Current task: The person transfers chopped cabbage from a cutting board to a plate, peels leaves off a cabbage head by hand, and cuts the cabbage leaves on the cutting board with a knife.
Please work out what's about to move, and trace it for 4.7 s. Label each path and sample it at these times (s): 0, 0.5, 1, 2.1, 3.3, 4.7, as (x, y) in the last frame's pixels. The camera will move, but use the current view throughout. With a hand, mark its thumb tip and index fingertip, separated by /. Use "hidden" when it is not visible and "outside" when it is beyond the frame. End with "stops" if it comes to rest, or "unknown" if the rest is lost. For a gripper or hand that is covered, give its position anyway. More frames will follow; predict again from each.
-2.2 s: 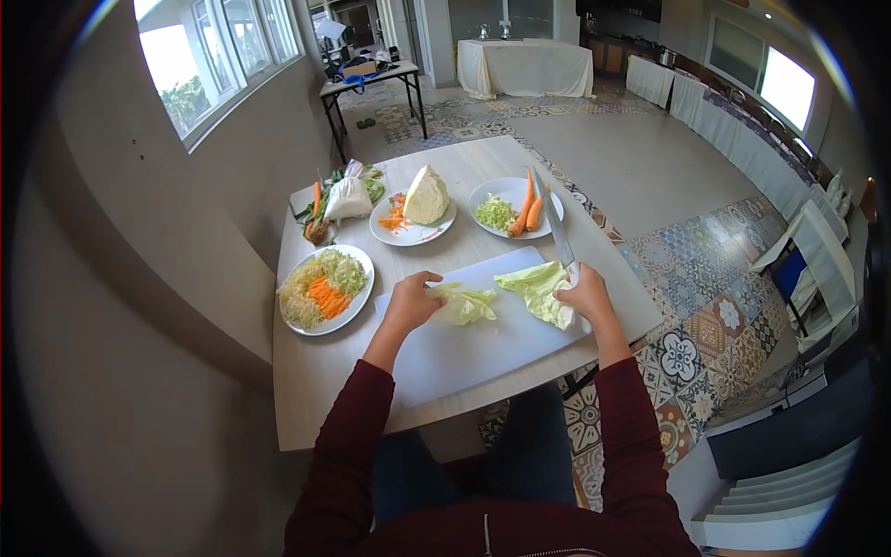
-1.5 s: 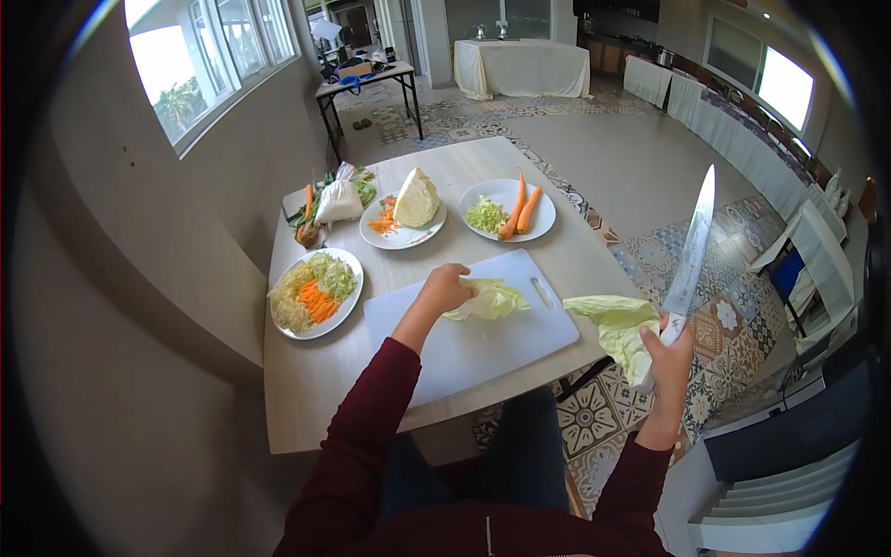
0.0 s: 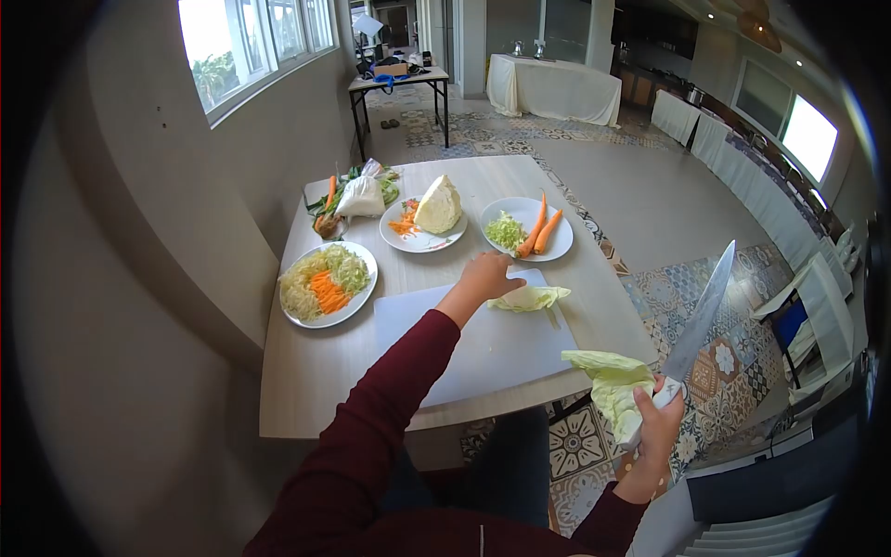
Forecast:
large kitchen knife with white handle: (685, 351) (567, 327) (482, 342) (469, 319) (465, 330) (464, 362)
large ribbed cabbage leaf: (615, 387) (503, 387) (430, 386) (421, 351) stops
left hand: (517, 286)/(509, 269) (469, 385)/(463, 345) (401, 361)/(401, 358) (386, 302)/(385, 306) (430, 370)/(415, 335) (432, 357)/(413, 329)
right hand: (637, 391)/(655, 385) (527, 382)/(545, 377) (457, 390)/(474, 387) (457, 366)/(470, 362) (455, 368)/(468, 368) (495, 397)/(508, 397)

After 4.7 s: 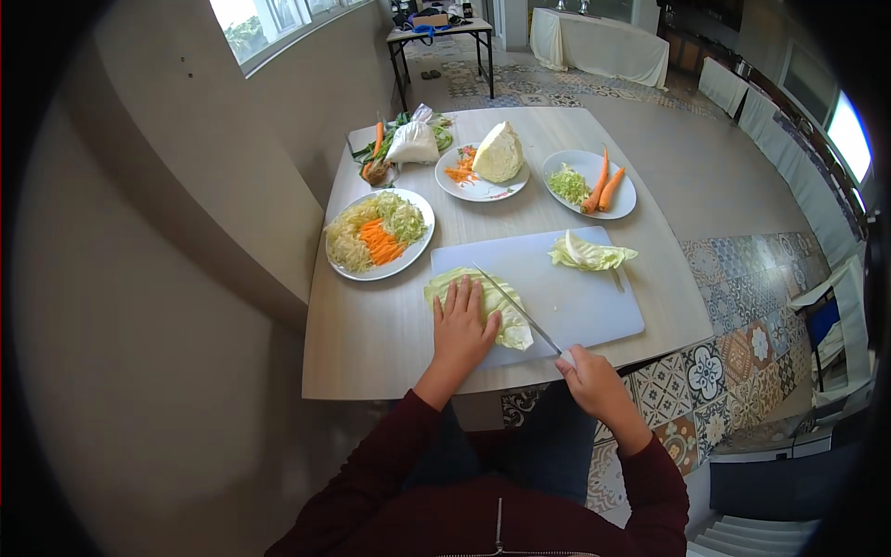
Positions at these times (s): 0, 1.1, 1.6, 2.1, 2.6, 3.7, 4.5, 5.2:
large kitchen knife with white handle: (530, 322) (537, 333) (530, 326) (508, 308) (522, 320) (548, 345) (501, 256) (493, 230)
left hand: (496, 314)/(475, 283) (495, 315)/(466, 283) (491, 313)/(461, 282) stops
right hand: (561, 362)/(573, 362) (569, 372)/(587, 370) (562, 364)/(580, 362) (536, 337)/(554, 338) (550, 353)/(569, 351) (578, 382)/(595, 378) (515, 300)/(535, 289) (515, 268)/(522, 251)

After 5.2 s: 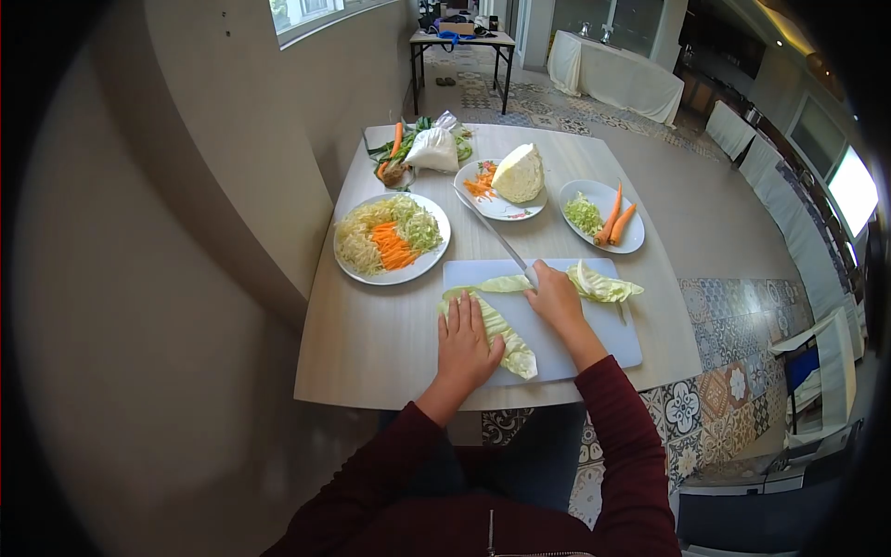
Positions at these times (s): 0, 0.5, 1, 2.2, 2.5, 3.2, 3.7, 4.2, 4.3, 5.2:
large kitchen knife with white handle: (511, 251) (538, 260) (564, 290) (556, 356) (547, 355) stops
narrow pointed cabbage strip: (505, 284) (536, 289) (548, 303) stops
left hand: (498, 338)/(470, 300) (499, 337)/(471, 300) (505, 383)/(523, 334) (501, 352)/(500, 341) (499, 349)/(497, 329) (490, 344)/(490, 346) (496, 356)/(481, 359) (490, 345)/(468, 319) (492, 346)/(469, 321) (501, 357)/(498, 343)
right hand: (528, 291)/(537, 275) (549, 308)/(563, 290) (573, 326)/(585, 328) (591, 393)/(603, 389) (583, 389)/(596, 385) (581, 392)/(593, 388) unknown

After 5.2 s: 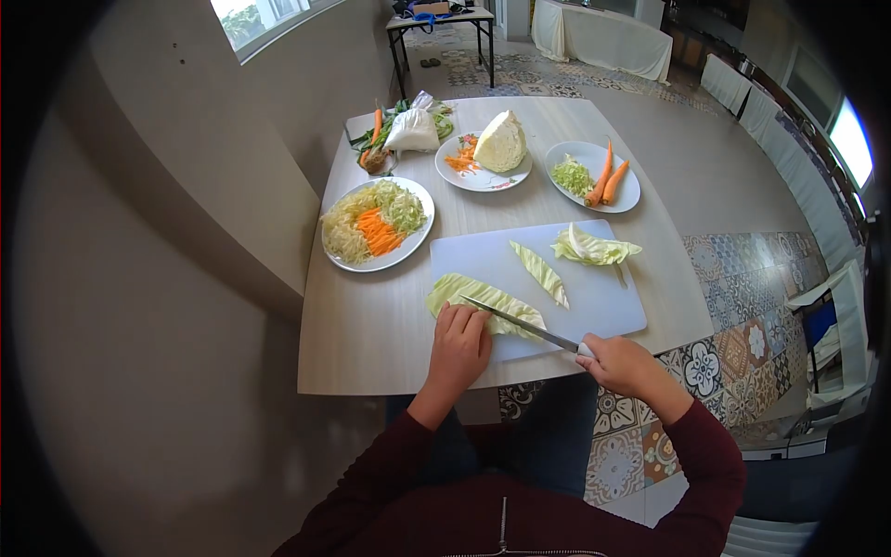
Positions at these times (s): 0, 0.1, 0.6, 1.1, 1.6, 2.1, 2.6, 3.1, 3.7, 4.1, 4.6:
large kitchen knife with white handle: (536, 330) (535, 329) (538, 330) (543, 327) (498, 311) (492, 310) (552, 337) (587, 357) (586, 342) (599, 344) (629, 308)
large ribbed cabbage leaf: (489, 302) (488, 303) (488, 303) (486, 302) (482, 299) (482, 300) (491, 304) (514, 308) (522, 293) (533, 307) (543, 311)
thin pale green cabbage strip: hidden hidden hidden hidden hidden hidden hidden (480, 319) (382, 278) (410, 217) (556, 268)
left hand: (492, 332)/(487, 318) (498, 332)/(488, 318) (499, 336)/(490, 324) (496, 334)/(495, 326) (493, 333)/(492, 325) (490, 335)/(490, 325) (494, 333)/(493, 324) (495, 336)/(494, 327) (339, 272)/(346, 268) (391, 214)/(394, 213) (537, 268)/(527, 253)
right hand: (581, 359)/(594, 352) (581, 359)/(593, 352) (584, 356)/(597, 348) (588, 349)/(604, 340) (542, 337)/(558, 324) (540, 336)/(554, 322) (618, 375)/(632, 363) (632, 391)/(646, 382) (623, 375)/(639, 369) (634, 383)/(649, 378) (625, 369)/(633, 375)

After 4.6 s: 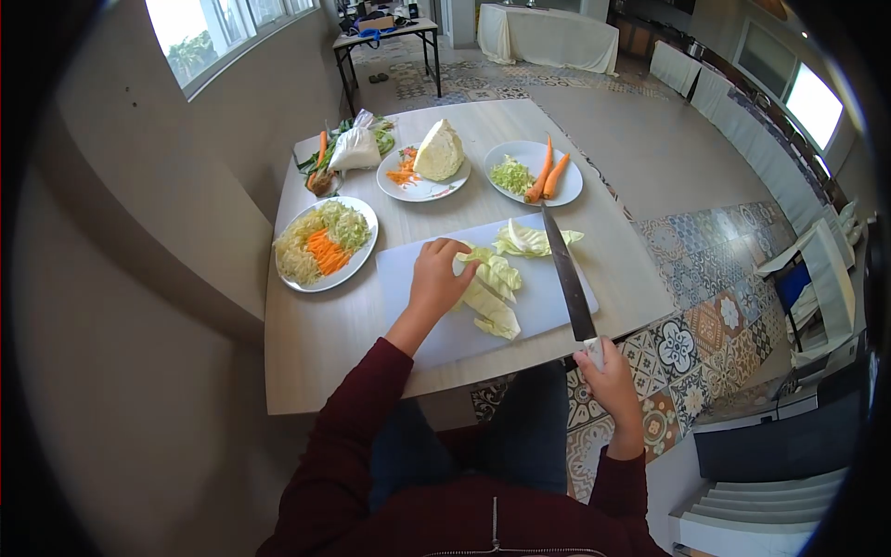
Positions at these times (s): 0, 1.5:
large kitchen knife with white handle: (574, 295) (530, 249)
left hand: (478, 268)/(466, 255) (493, 301)/(491, 316)
right hand: (577, 355)/(587, 361) (503, 316)/(521, 302)

